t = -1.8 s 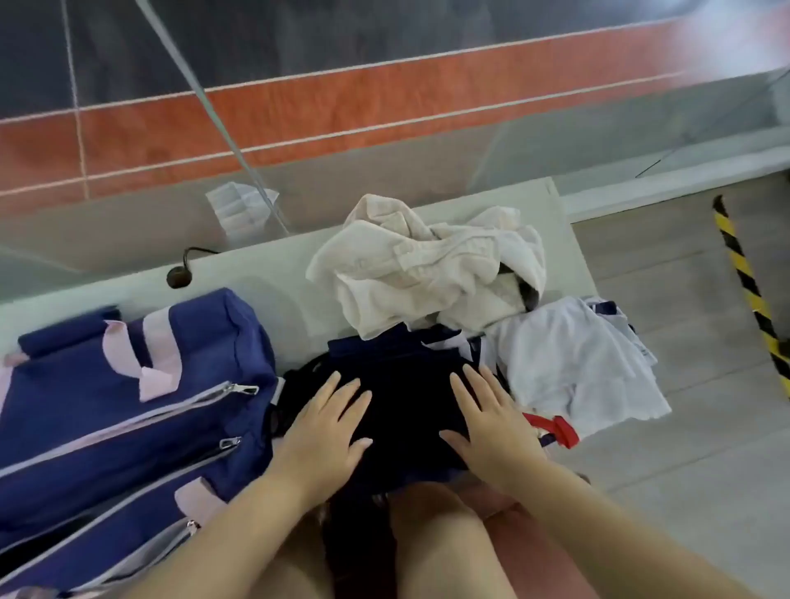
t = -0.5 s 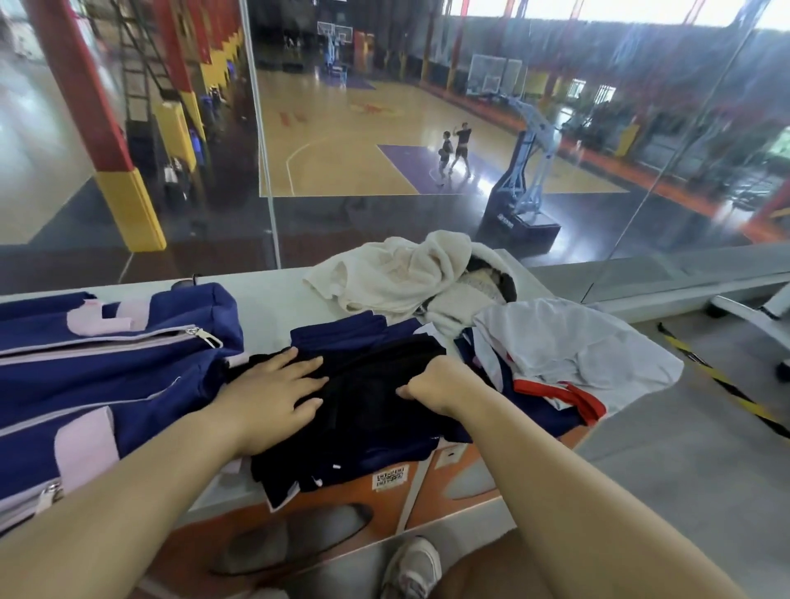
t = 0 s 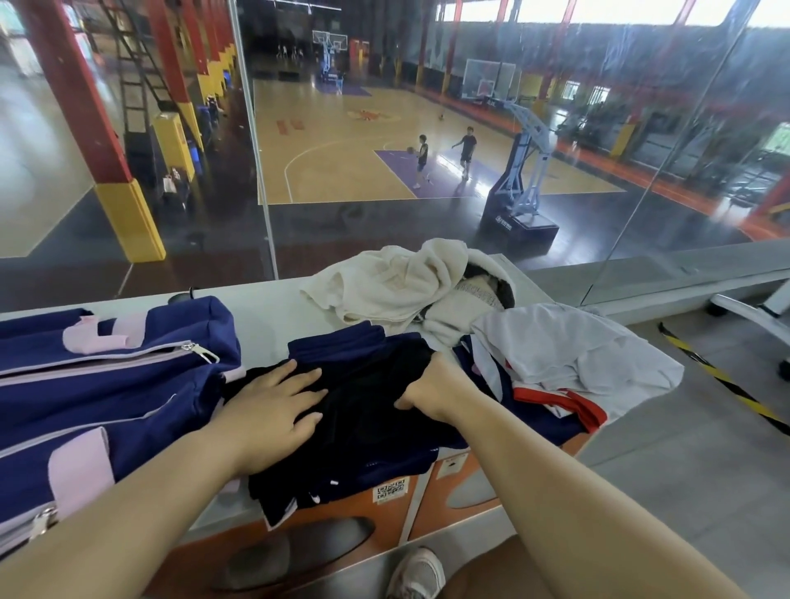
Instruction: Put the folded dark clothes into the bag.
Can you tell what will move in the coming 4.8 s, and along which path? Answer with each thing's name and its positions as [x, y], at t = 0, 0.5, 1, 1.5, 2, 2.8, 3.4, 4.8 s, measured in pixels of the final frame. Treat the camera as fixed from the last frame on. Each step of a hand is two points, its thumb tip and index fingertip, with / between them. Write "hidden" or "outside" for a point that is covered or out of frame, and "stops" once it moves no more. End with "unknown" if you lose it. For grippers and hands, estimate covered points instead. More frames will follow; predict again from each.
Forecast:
black and navy folded clothes: [365, 415] [398, 409] [380, 437] [401, 439] [393, 434] [395, 422] [371, 389] [169, 362]
blue duffel bag with pink straps: [105, 401] [105, 401] [105, 401] [105, 401] [105, 401] [105, 401] [105, 401] [6, 488]
left hand: [319, 411]/[334, 379] [369, 417]/[372, 381] [377, 421]/[391, 298] [387, 408]/[380, 374] [358, 408]/[387, 374] [369, 445]/[376, 394] [349, 444]/[348, 363] [34, 501]/[54, 455]
right hand: [394, 403]/[414, 375] [442, 349]/[429, 310] [414, 387]/[406, 375] [433, 410]/[421, 351] [434, 394]/[427, 381] [409, 514]/[418, 380] [414, 429]/[401, 349] [205, 397]/[216, 303]

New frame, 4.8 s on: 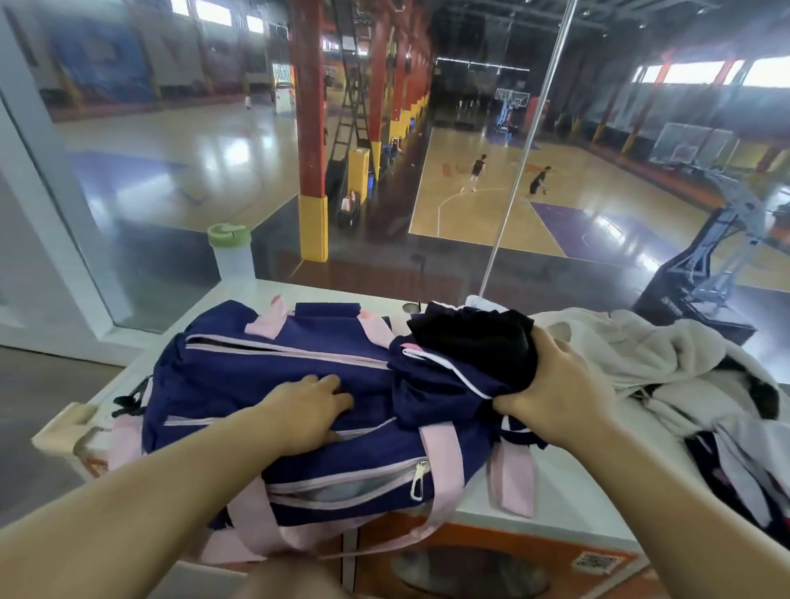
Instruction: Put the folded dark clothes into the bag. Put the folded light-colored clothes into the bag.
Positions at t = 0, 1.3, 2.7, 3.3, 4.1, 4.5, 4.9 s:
black and navy folded clothes: [467, 364] [367, 362] [341, 369] [386, 371] [403, 360] stops
white clothes with navy and red trim: [747, 475] [747, 475] [747, 475] [747, 475] [747, 475] outside outside
blue duffel bag with pink straps: [315, 414] [331, 417] [340, 397] [336, 403] [378, 378] stops
left hand: [342, 432]/[350, 403] [341, 323]/[344, 323] [327, 452]/[349, 448] [351, 397]/[358, 387] [670, 511]/[660, 505] [741, 501]/[744, 477] [774, 519]/outside
right hand: [496, 404]/[513, 329] [387, 377]/[428, 319] [368, 396]/[368, 329] [429, 375]/[410, 338] outside [758, 511]/outside outside

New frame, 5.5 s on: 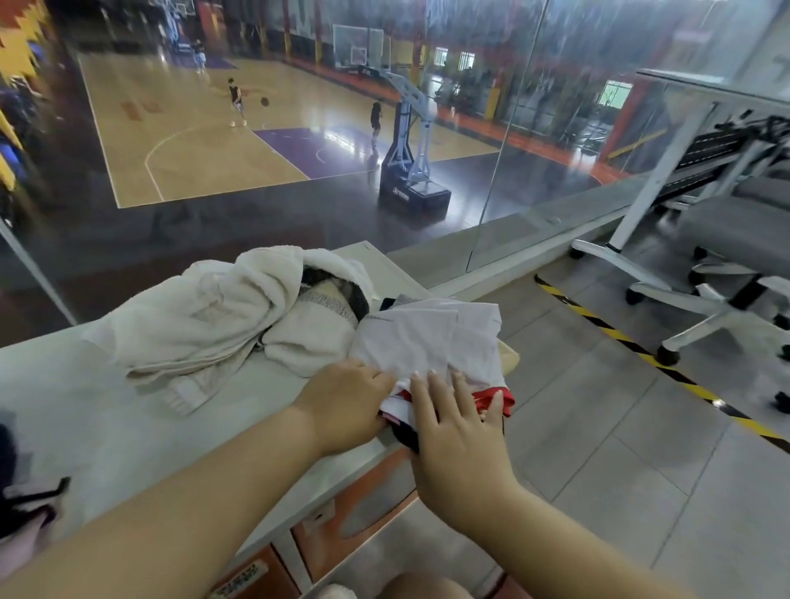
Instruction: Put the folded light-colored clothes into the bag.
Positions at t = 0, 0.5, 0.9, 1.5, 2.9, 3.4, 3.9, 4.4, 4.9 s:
white clothes with navy and red trim: [432, 361] [384, 423] [357, 444] [363, 440] [150, 455] outside outside outside outside
blue duffel bag with pink straps: [10, 488] [10, 488] [10, 488] [10, 488] [10, 488] outside outside outside outside
left hand: [392, 407]/[386, 389] [362, 483]/[346, 467] [301, 463]/[295, 456] [321, 411]/[330, 403] outside unknown
right hand: [426, 485]/[428, 399] [380, 462]/[375, 418] [346, 465]/[330, 413] [357, 449]/[350, 411] outside/[54, 427] unknown

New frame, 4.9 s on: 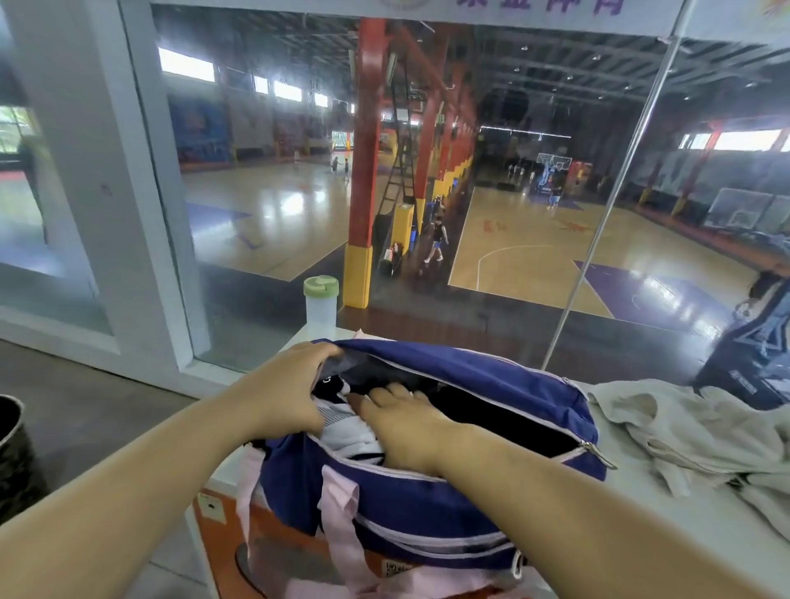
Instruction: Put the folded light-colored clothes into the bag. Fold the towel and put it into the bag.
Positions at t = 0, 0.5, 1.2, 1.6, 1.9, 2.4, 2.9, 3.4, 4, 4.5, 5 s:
white clothes with navy and red trim: [349, 430] [375, 425] [375, 425] hidden hidden hidden hidden hidden hidden hidden hidden
cream houndstooth towel: [691, 430] [691, 430] [691, 430] [719, 428] [695, 436] [738, 462] outside [744, 471] [746, 478] outside outside
blue duffel bag with pink straps: [413, 451] [411, 463] [518, 438] stops
left hand: [322, 417]/[346, 349] [375, 408]/[382, 373] [710, 506]/[698, 491] [715, 453]/[693, 409] [678, 448]/[674, 434] [709, 491]/[701, 476] [731, 371]/[706, 377] [693, 395]/[645, 350] [650, 474]/[639, 432] [726, 375]/[718, 369] [785, 429]/[736, 318]
right hand: [371, 457]/[351, 393] [469, 449]/[449, 405] outside outside outside outside outside outside outside outside outside

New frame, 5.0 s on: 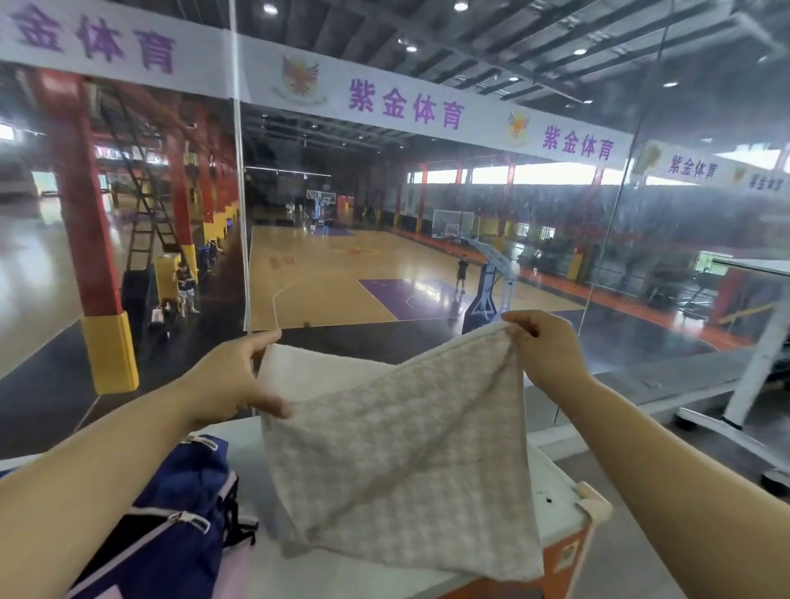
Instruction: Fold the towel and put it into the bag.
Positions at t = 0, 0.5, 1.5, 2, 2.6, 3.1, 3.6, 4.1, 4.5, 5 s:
cream houndstooth towel: [407, 457] [399, 462] [392, 495] [379, 470] [391, 491] [385, 498] [381, 498] [393, 491] [393, 522] [384, 495]
left hand: [294, 427]/[283, 335] [271, 378]/[260, 364] [249, 313]/[240, 347] [281, 374]/[281, 386] [340, 438]/[337, 439] outside/[343, 584] outside [295, 568]/[308, 558] [296, 509]/[299, 493] [295, 444]/[297, 440]
right hand: [511, 325]/[499, 315] [513, 331]/[511, 314] [541, 320]/[545, 331] [460, 365]/[457, 360] [453, 418]/[452, 412] outside/[453, 570] outside/[469, 567] [510, 547]/[505, 548] [490, 505]/[507, 508] [452, 422]/[474, 427]

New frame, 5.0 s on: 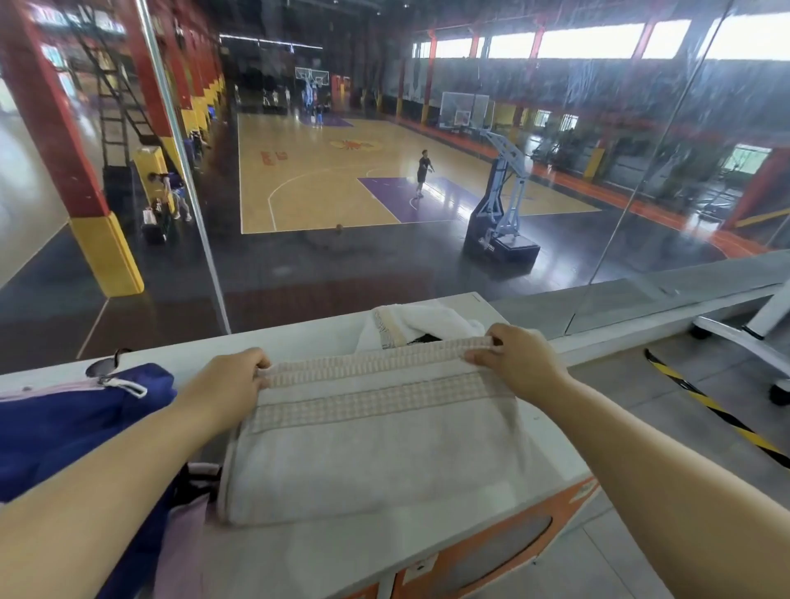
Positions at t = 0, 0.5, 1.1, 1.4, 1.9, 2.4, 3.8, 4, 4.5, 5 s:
cream houndstooth towel: [377, 432] [378, 434] [361, 478] [363, 464] [321, 428] [304, 429] [342, 495] [347, 481] [342, 485] [337, 484]
left hand: [264, 376]/[266, 369] [280, 398]/[285, 378] [379, 404]/[377, 363] [382, 370]/[393, 365] [278, 319]/[284, 309] [291, 381]/[287, 362] [233, 546]/[288, 492] [297, 493]/[295, 468] [298, 490]/[272, 443] outside/[301, 534]
right hand: [464, 351]/[492, 357] [458, 354]/[473, 342] [404, 349]/[407, 339] [443, 357]/[455, 319] [386, 329]/[396, 323] [343, 393]/[340, 375] [408, 445]/[389, 440] [398, 420]/[389, 420] [387, 442]/[407, 414] [391, 527]/[377, 473]

